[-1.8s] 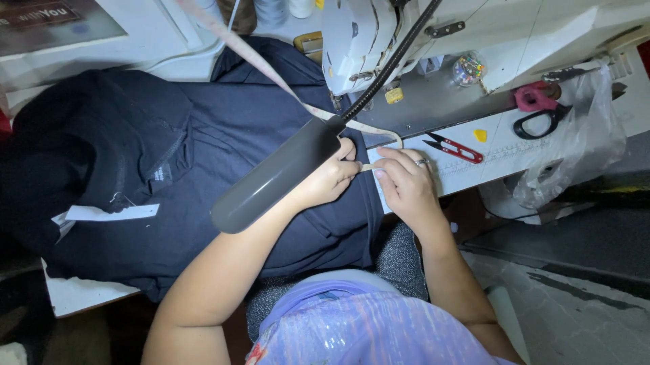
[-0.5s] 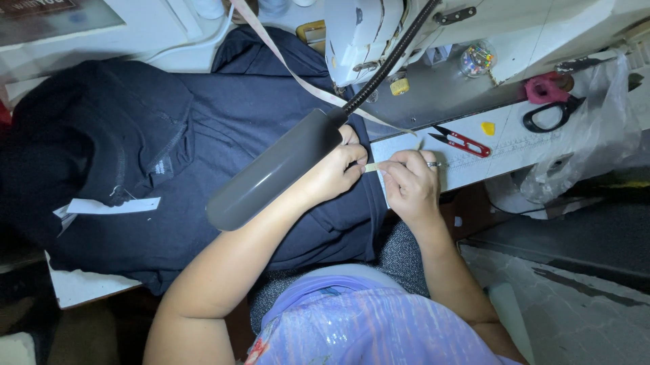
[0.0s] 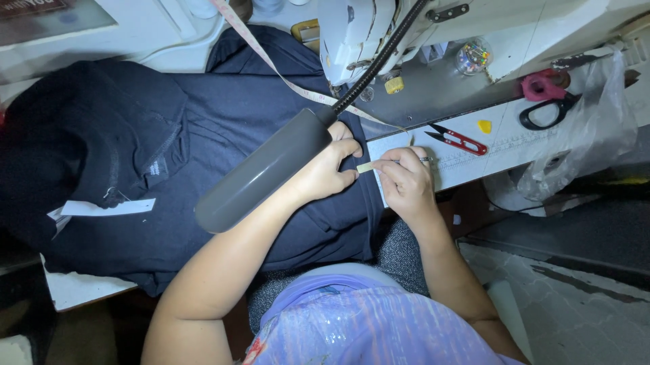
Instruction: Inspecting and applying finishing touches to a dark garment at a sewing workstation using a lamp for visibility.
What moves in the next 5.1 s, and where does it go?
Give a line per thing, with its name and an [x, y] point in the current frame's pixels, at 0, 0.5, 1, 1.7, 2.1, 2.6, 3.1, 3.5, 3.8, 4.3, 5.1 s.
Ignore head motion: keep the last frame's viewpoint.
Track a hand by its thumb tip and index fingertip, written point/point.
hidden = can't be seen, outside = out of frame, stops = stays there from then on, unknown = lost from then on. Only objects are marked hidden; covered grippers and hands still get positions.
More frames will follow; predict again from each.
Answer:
dark navy T-shirt: [198, 162] [198, 162] [197, 163] [197, 164] [206, 173] [210, 166] [202, 174] [205, 185] [205, 189] [211, 191] [212, 197]
pale pink measuring tape: [300, 90] [299, 94] [299, 90] [297, 93] [294, 85] [220, 131] [72, 207] stops
left hand: [358, 170]/[360, 154] [360, 163]/[362, 155] [358, 162]/[362, 153] [361, 161]/[362, 151] [361, 167]/[363, 155] [360, 167]/[354, 158] [359, 171]/[353, 163] [357, 174]/[357, 165] [358, 209]/[363, 179] [348, 229]/[355, 194] [371, 248]/[382, 206]
right hand: [382, 163]/[374, 166] [385, 162]/[374, 166] [385, 164]/[374, 166] [383, 165]/[373, 168] [386, 166]/[376, 163] [231, 319]/[218, 324] [324, 267]/[293, 266] [394, 210]/[375, 197] [382, 222]/[363, 211] [396, 238]/[372, 228] [398, 241]/[373, 235]

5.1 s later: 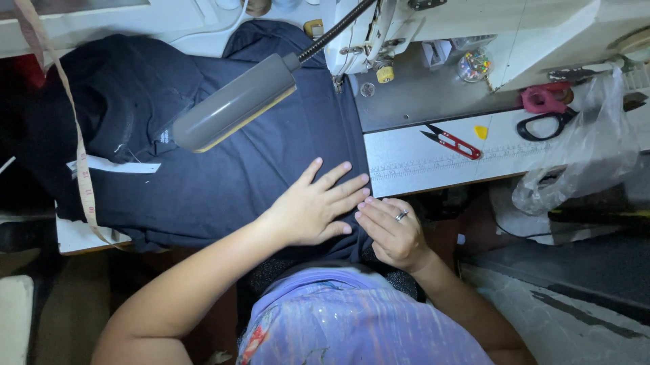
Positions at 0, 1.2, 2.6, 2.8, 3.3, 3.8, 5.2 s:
dark navy T-shirt: [208, 159] [208, 164] [191, 125] [191, 120] [191, 116] [192, 117] [219, 129]
left hand: [353, 230]/[369, 190] [347, 216]/[357, 175] [339, 167]/[348, 129] [337, 157]/[344, 123] [331, 137]/[334, 103] [332, 121]/[327, 86] [98, 171]/[96, 184]
right hand: [379, 225]/[355, 215] [377, 214]/[354, 207] [370, 167]/[350, 164] [364, 163]/[347, 158] [349, 150]/[341, 141] [339, 142]/[341, 127] [337, 178]/[344, 176]

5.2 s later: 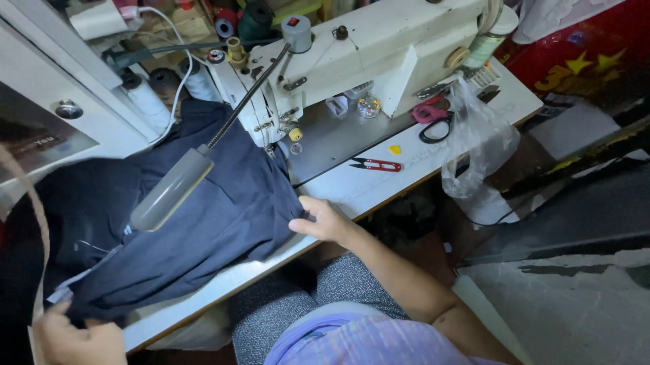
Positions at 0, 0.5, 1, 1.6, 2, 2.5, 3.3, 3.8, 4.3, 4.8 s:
dark navy T-shirt: [178, 218] [182, 234] [182, 250] [165, 247] [157, 244] [158, 254] [168, 252] [175, 265] [197, 263] [197, 259]
right hand: [291, 224]/[297, 220] [318, 286]/[283, 270] [318, 322]/[293, 326] [317, 359]/[309, 344] [301, 361]/[306, 352] [295, 305]/[287, 301] [322, 295]/[314, 293] [343, 298]/[335, 293] [350, 302]/[337, 291] [347, 292]/[342, 283]

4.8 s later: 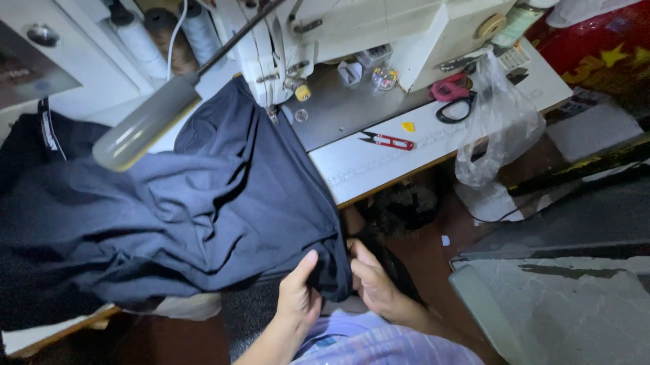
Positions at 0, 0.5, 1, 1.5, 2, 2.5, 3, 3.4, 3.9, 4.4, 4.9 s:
dark navy T-shirt: [183, 208] [172, 209] [173, 212] [171, 211] [170, 211] [171, 213] [170, 211] [174, 211] [162, 211] [166, 210] [171, 211]
left hand: [314, 254]/[318, 244] [306, 243]/[314, 237] [311, 240]/[320, 234] [318, 244]/[320, 237] [314, 244]/[319, 237] [316, 250]/[320, 244] [317, 246]/[323, 246] [321, 244]/[322, 241] [316, 226]/[309, 210] [263, 241]/[270, 209] [314, 242]/[321, 233]
right hand: [341, 259]/[336, 250] [329, 242]/[342, 219] [358, 243]/[352, 227] [352, 237]/[333, 229] [343, 242]/[331, 239] [346, 252]/[322, 239] [327, 271]/[320, 254] [333, 236]/[331, 226] [329, 241]/[325, 233] [334, 236]/[332, 233] [334, 233]/[331, 225]

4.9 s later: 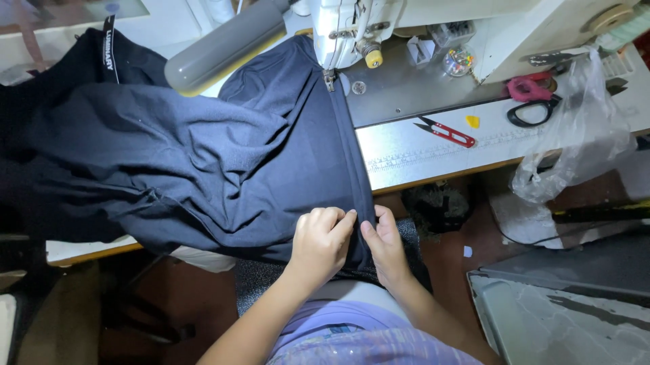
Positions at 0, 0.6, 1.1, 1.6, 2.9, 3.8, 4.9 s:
left hand: [345, 224]/[355, 217] [364, 221]/[356, 215] [364, 219]/[360, 209] [363, 221]/[357, 215] [341, 198]/[335, 165] [360, 219]/[372, 176] [367, 308]/[359, 293]
right hand: [367, 219]/[363, 210] [370, 217]/[360, 213] [375, 216]/[366, 210] [372, 218]/[366, 210] [371, 219]/[372, 226] [367, 223]/[368, 228] [377, 223]/[379, 208]

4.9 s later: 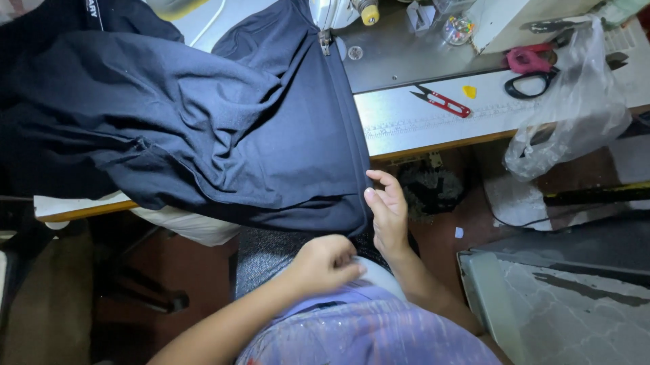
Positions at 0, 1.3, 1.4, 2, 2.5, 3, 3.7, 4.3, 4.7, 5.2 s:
dark navy T-shirt: [198, 122] [201, 115] [202, 115] [199, 115] [201, 112] [201, 114] [201, 113] [195, 101] [194, 99] [188, 93]
left hand: [359, 269]/[352, 255] [359, 187]/[350, 180] [359, 187]/[351, 183] [380, 289]/[374, 283] [330, 147]/[339, 131] [335, 149]/[345, 121] [329, 141]/[341, 114] [321, 126]/[334, 97] [321, 121]/[334, 94] [318, 107]/[329, 76]
right hand: [372, 191]/[375, 176] [388, 190]/[388, 176] [379, 187]/[381, 169] [383, 183]/[364, 177] [374, 183]/[363, 178] [370, 185]/[360, 183] [371, 175]/[355, 172] [370, 157]/[346, 156] [370, 154]/[345, 151] [370, 138]/[341, 136]

